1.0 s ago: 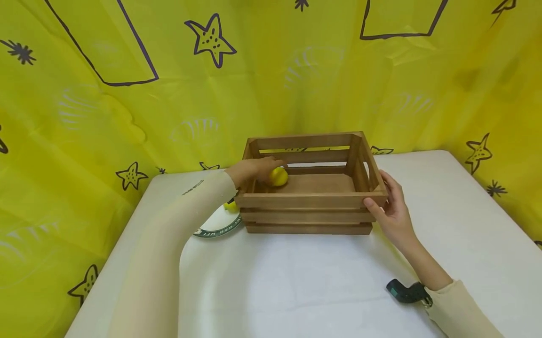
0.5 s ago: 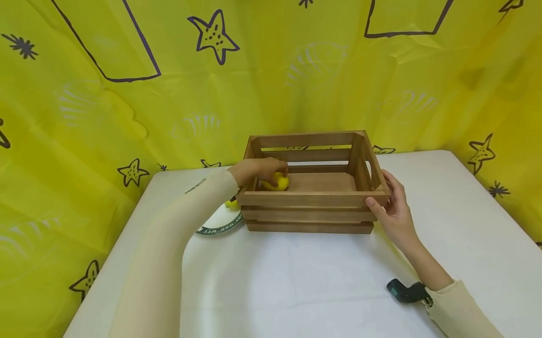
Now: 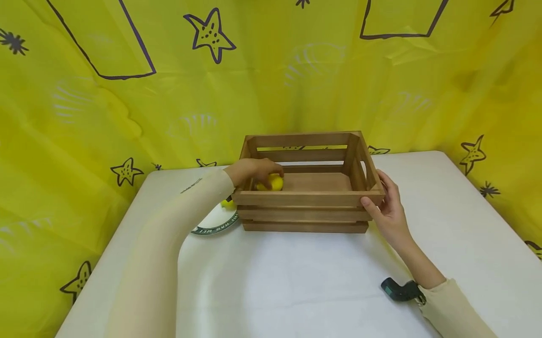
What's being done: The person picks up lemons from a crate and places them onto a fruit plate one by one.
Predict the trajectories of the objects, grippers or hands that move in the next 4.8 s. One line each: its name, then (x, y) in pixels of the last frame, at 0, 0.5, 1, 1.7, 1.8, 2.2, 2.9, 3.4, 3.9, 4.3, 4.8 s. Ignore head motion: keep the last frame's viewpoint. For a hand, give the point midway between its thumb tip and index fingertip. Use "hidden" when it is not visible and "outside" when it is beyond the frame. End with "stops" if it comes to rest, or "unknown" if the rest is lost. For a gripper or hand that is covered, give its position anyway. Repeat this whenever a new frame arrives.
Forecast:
yellow lemon: (274, 182) (274, 183) (280, 181) (290, 171) (290, 171) (282, 165) (262, 158) (237, 158) (220, 172) (214, 188) (208, 201)
left hand: (282, 184) (283, 184) (290, 180) (297, 171) (297, 170) (288, 165) (268, 156) (240, 156) (221, 170) (215, 184) (210, 199)

